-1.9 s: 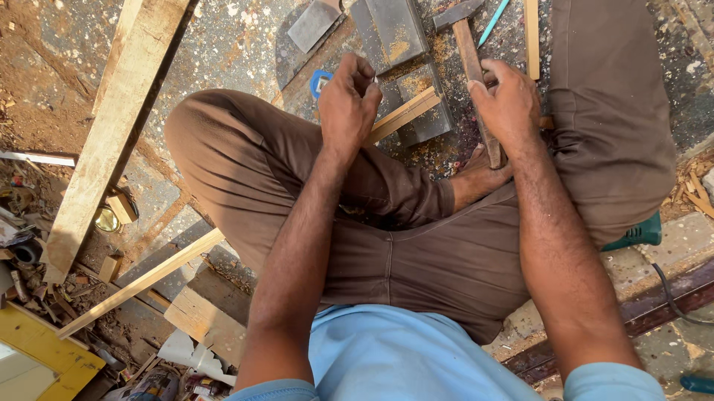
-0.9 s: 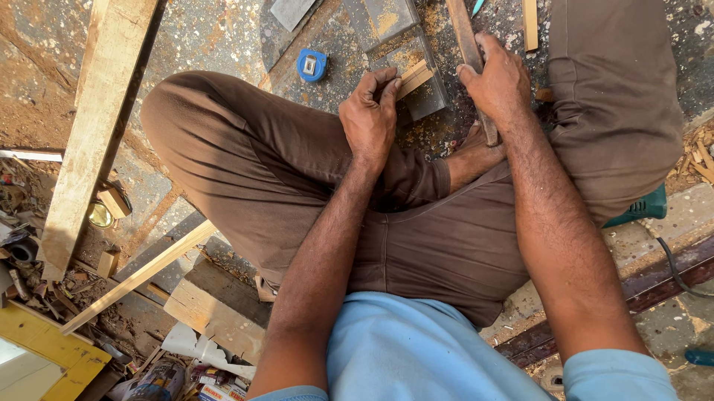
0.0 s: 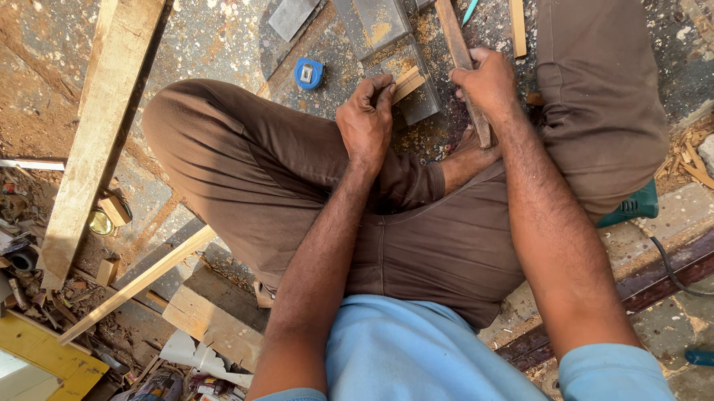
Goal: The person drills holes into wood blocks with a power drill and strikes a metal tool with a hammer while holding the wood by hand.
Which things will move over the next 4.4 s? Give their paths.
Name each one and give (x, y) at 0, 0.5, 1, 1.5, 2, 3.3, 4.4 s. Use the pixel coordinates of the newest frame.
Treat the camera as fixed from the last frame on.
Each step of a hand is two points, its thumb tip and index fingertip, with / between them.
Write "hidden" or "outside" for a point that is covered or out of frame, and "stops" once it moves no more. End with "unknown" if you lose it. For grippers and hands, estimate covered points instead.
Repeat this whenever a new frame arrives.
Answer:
hammer with wooden handle: (461, 53) (481, 84) (438, 111) (454, 97) (496, 81) (451, 113) (474, 53)
left hand: (390, 87)/(387, 80) (396, 94)/(391, 80) (397, 97)/(380, 70) (399, 95)/(393, 78) (397, 85)/(392, 77) (408, 90)/(397, 74) (403, 83)/(399, 77)
right hand: (453, 73)/(461, 61) (482, 138)/(515, 97) (463, 152)/(452, 118) (470, 143)/(475, 105) (497, 137)/(518, 97) (475, 154)/(470, 118) (476, 109)/(495, 57)

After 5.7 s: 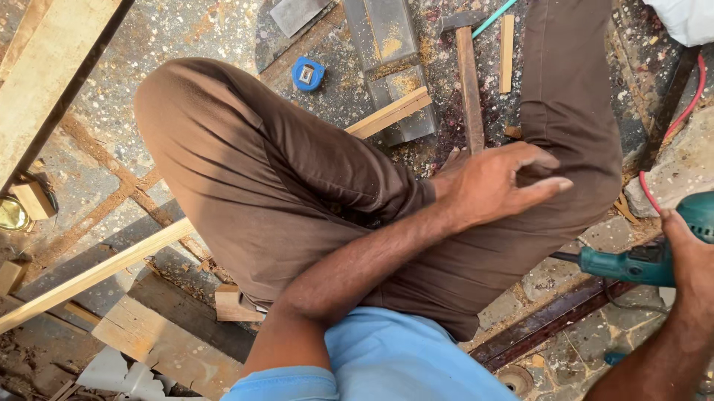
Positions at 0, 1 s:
teal power drill: (675, 245) (555, 196)
left hand: (562, 189)/(552, 161) (481, 113)/(510, 126)
right hand: (660, 213)/(671, 229) (538, 239)/(546, 200)

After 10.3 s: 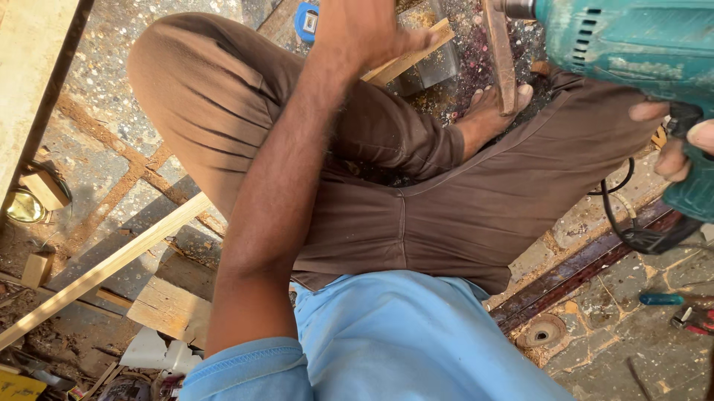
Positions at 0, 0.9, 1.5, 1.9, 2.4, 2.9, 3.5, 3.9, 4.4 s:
teal power drill: (641, 56) (617, 117) (639, 113) (609, 76) (603, 55) (570, 25) (581, 6) (588, 6) (574, 7)
long wooden strip with holes: (195, 207) (175, 216) (182, 203) (195, 197) (198, 199) (202, 197) (212, 196) stops
long pale wooden strip: (192, 203) (165, 207) (177, 196) (191, 190) (194, 193) (199, 192) (208, 190) stops
left hand: (407, 64)/(374, 20) (373, 61)/(366, 45) (388, 51)/(378, 51) (464, 2)/outside (452, 12)/(445, 16) (459, 5)/(445, 12) (468, 5)/(451, 10) stops
right hand: (628, 155)/(626, 123) (618, 168)/(602, 127) (628, 165)/(642, 107) (609, 133)/(627, 74) (609, 114)/(620, 59) (591, 82)/outside (601, 52)/outside (604, 56)/outside (600, 52)/outside

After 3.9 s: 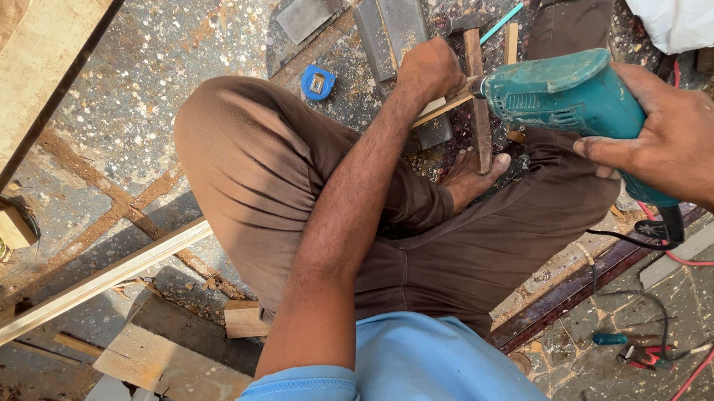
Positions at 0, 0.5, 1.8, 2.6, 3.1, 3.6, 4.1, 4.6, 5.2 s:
teal power drill: (567, 105) (556, 103) (544, 126) (540, 118) (532, 118) (530, 119) (704, 110) (597, 153) (567, 140)
long wooden strip with holes: (199, 234) (200, 234) (204, 231) (207, 227) (207, 227) (207, 226) (197, 231) (194, 281) (105, 266)
long pale wooden strip: (195, 227) (196, 227) (201, 225) (203, 221) (203, 221) (203, 220) (193, 224) (189, 273) (97, 260)
left hand: (454, 73)/(441, 75) (454, 75)/(443, 78) (452, 76)/(442, 72) (448, 68)/(440, 72) (449, 76)/(442, 77) (445, 72)/(438, 77) (448, 76)/(439, 80) (206, 86)/(195, 71) (123, 219)/(127, 216)
right hand: (579, 147)/(592, 72) (576, 143)/(588, 74) (561, 173)/(575, 101) (554, 162)/(571, 81) (549, 161)/(562, 85) (552, 166)/(564, 92) (707, 206)/(693, 182) (600, 183)/(585, 163) (560, 165)/(551, 147)

